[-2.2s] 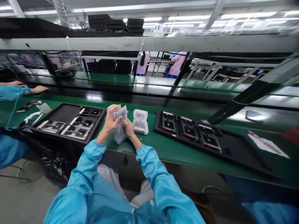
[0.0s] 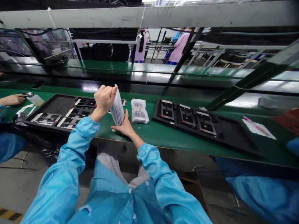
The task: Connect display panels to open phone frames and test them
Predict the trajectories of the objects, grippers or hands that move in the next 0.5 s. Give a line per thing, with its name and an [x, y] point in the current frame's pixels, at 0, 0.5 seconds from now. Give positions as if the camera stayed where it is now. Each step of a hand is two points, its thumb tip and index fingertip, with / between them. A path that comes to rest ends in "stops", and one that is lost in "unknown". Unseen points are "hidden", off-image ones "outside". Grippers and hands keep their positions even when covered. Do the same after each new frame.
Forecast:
left hand: [117, 87]/[111, 97] [111, 77]/[108, 90]

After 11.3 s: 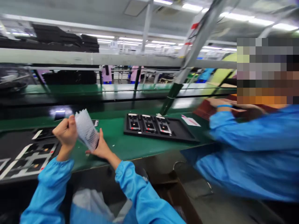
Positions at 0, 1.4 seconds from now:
stack of bubble-wrap sleeves: [87, 131] [96, 123]
left hand: [73, 117]/[70, 131] [90, 102]/[83, 115]

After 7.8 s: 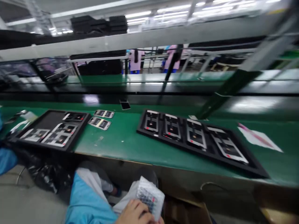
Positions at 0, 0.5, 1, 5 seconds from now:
stack of bubble-wrap sleeves: [149, 198] [124, 186] [124, 185] hidden
left hand: [151, 223]/[150, 215] [128, 216]/[123, 202] [127, 220]/[122, 196] unknown

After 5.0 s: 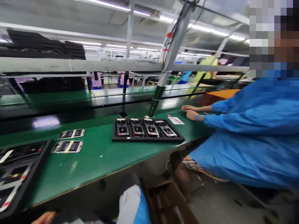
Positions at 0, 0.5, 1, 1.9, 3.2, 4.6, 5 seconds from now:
stack of bubble-wrap sleeves: hidden outside outside [102, 172] [82, 143] [81, 141] [83, 137]

